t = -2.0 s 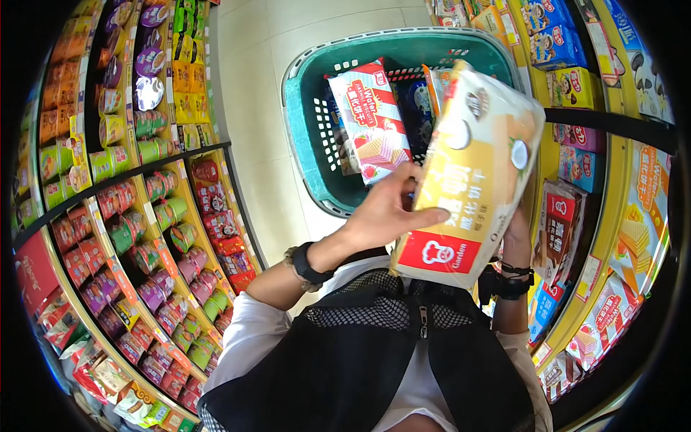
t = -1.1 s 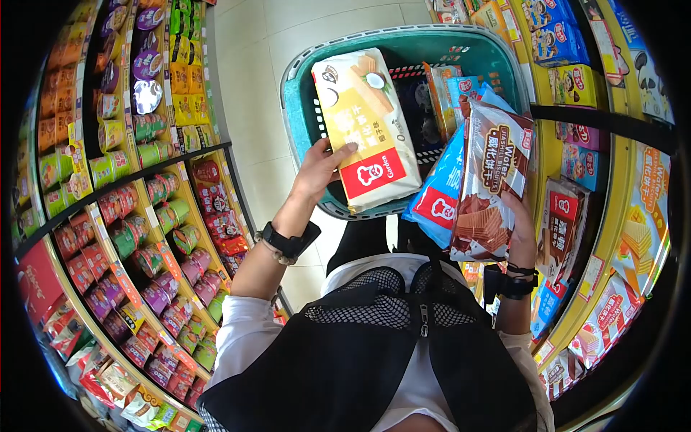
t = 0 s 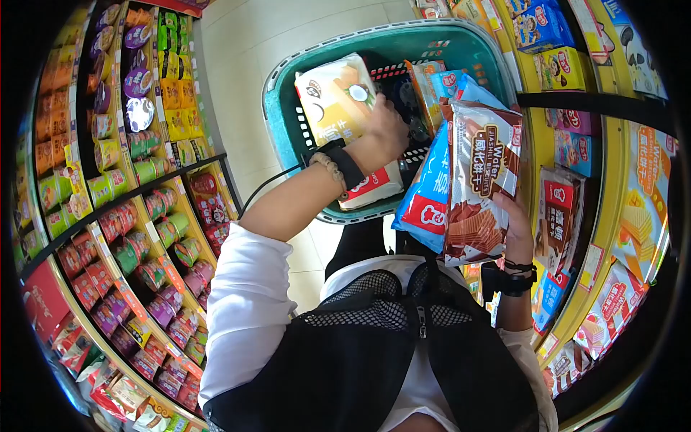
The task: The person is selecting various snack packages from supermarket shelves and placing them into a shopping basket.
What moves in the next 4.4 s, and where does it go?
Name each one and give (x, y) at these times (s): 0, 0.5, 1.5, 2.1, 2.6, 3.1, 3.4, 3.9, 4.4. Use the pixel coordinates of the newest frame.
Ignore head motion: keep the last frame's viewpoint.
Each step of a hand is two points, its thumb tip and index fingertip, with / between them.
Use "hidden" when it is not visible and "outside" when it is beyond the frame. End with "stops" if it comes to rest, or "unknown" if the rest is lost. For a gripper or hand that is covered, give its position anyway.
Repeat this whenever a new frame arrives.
blue Garden wafer pack: (434, 178) (433, 179) (433, 159) (340, 138) (336, 135) stops
brown chocolate wafer pack: (482, 181) (484, 181) (487, 179) (492, 154) (490, 153) (487, 158) (487, 173) (524, 209) (519, 183)
left hand: (404, 140)/(391, 126) (394, 144)/(392, 138) (430, 180)/(430, 159) (322, 152)/(321, 142) (322, 156)/(314, 144) (308, 172)/(293, 149) (429, 235)/(408, 181) (506, 247)/(505, 227) (496, 180)/(492, 185)
right hand: (495, 197)/(489, 172) (497, 195)/(489, 172) (502, 199)/(492, 167) (510, 167)/(498, 152) (507, 163)/(497, 148) (500, 168)/(493, 150) (500, 185)/(492, 166) (536, 223)/(530, 202) (527, 212)/(524, 191)

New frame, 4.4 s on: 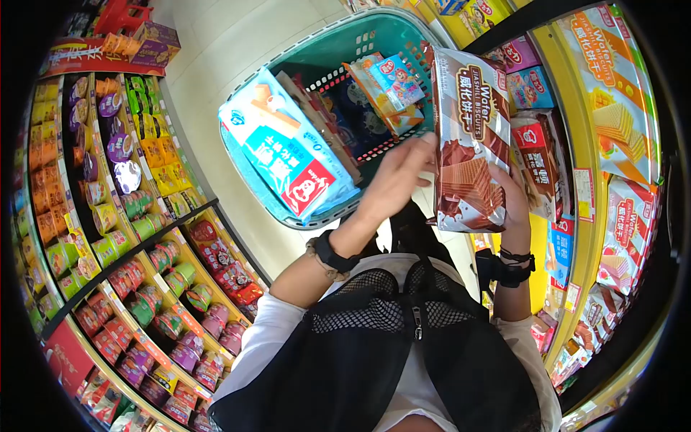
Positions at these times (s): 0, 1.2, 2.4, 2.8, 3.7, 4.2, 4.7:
brown chocolate wafer pack: (471, 140) (413, 89) (416, 97) stops
left hand: (429, 139)/(438, 150) (410, 95)/(412, 90) (481, 179)/(472, 162) (439, 264)/(430, 249) (558, 361)/(564, 362) (571, 379)/(577, 380) (568, 370)/(577, 372)
right hand: (489, 167)/(482, 148) (502, 168)/(496, 168) (498, 213)/(492, 210) (496, 303)/(490, 299) (513, 363)/(511, 361) (514, 369)/(513, 366) (517, 374)/(515, 372)

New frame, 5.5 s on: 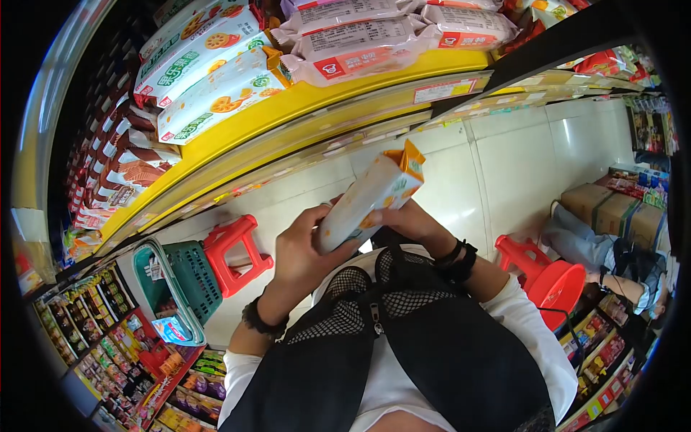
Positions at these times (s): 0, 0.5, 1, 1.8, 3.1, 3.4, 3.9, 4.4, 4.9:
white and orange fruit biscuit pack: (369, 199) (432, 192) (441, 201) (433, 195) (444, 195) (435, 194) (362, 209) (266, 253) (189, 256)
large pink Garden wafer pack: hidden hidden hidden (378, 176) (398, 183) (387, 189) (313, 224) (240, 269) (184, 280)
small pink Garden wafer pack: (356, 54) (356, 54) (356, 54) (356, 54) (380, 55) (296, 129) (203, 282) (180, 330) (154, 328)
left hand: (348, 241)/(327, 212) (381, 117)/(378, 99) (382, 109)/(382, 87) (357, 203)/(337, 190) (362, 80)/(361, 33) (310, 171)/(271, 128) (196, 290)/(199, 275) (171, 337)/(177, 326) (148, 333)/(149, 327)
right hand: (366, 222)/(353, 196) (444, 182)/(421, 179) (453, 188)/(427, 180) (445, 191)/(423, 173) (456, 188)/(435, 178) (446, 185)/(424, 176) (357, 205)/(343, 199) (245, 252)/(245, 244) (172, 259)/(177, 256)

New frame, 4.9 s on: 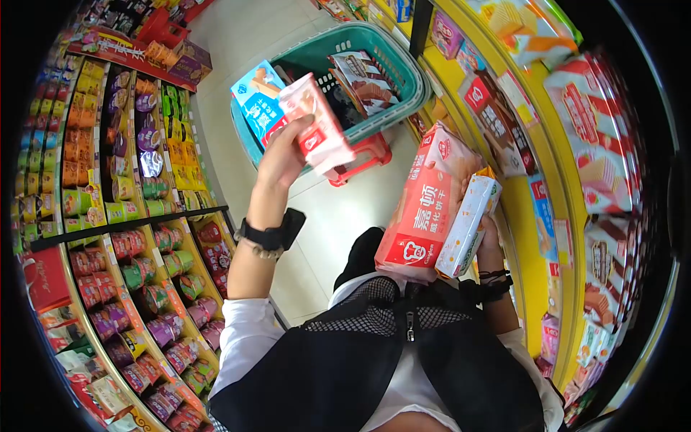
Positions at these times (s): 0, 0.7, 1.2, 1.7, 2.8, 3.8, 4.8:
white and orange fruit biscuit pack: (469, 225) (450, 171) (454, 154) (448, 130) (379, 68) (379, 74) hidden
large pink Garden wafer pack: (428, 203) (409, 144) (414, 131) (405, 112) (265, 86) (264, 93) (310, 72)
small pink Garden wafer pack: (315, 124) (370, 73) (374, 79) (374, 78) (374, 78) hidden hidden
left hand: (308, 117)/(315, 110) (369, 65)/(365, 68) (374, 75)/(366, 79) (376, 48)/(370, 62) (251, 90)/(256, 93) (249, 96)/(254, 100) (298, 72)/(299, 73)
right hand: (482, 217)/(469, 204) (463, 157)/(451, 151) (465, 137)/(452, 136) (456, 111)/(443, 107) (364, 57)/(368, 62) (365, 66)/(377, 54) (327, 74)/(326, 74)

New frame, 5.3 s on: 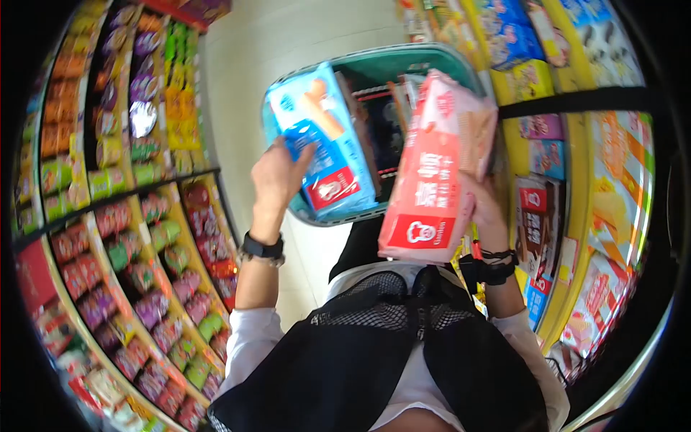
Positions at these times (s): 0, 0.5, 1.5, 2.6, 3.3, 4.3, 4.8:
blue Garden wafer pack: (321, 140) (321, 140) (422, 186) (505, 332) (515, 294) (514, 297) hidden
large pink Garden wafer pack: (437, 167) (440, 195) (485, 282) (440, 353) (447, 360) (449, 356) (450, 355)
left hand: (314, 151)/(285, 141) (313, 145)/(300, 147) (427, 244)/(428, 212) (500, 352)/(516, 347) (517, 315)/(528, 306) (526, 307)/(540, 299) unknown
right hand: (458, 175)/(454, 158) (460, 201)/(451, 179) (491, 299)/(493, 274) (439, 365)/(440, 352) (447, 371)/(448, 357) (449, 367)/(450, 353) (449, 365)/(451, 352)

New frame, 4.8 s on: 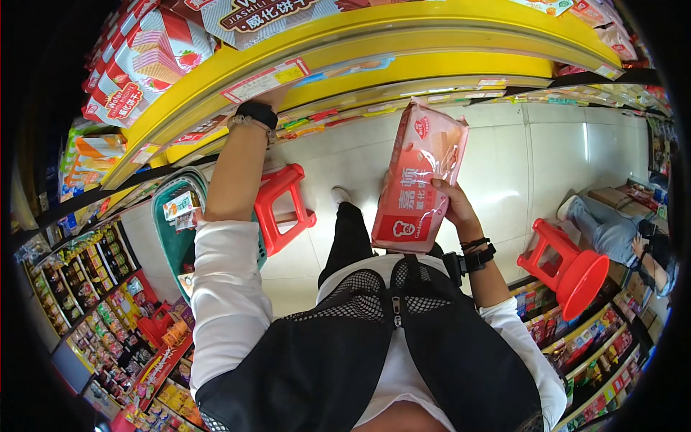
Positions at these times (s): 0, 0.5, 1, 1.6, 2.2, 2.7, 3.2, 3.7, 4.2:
large pink Garden wafer pack: (420, 176) (420, 175) (420, 176) (418, 177) (416, 180) (431, 180) (435, 166) stops

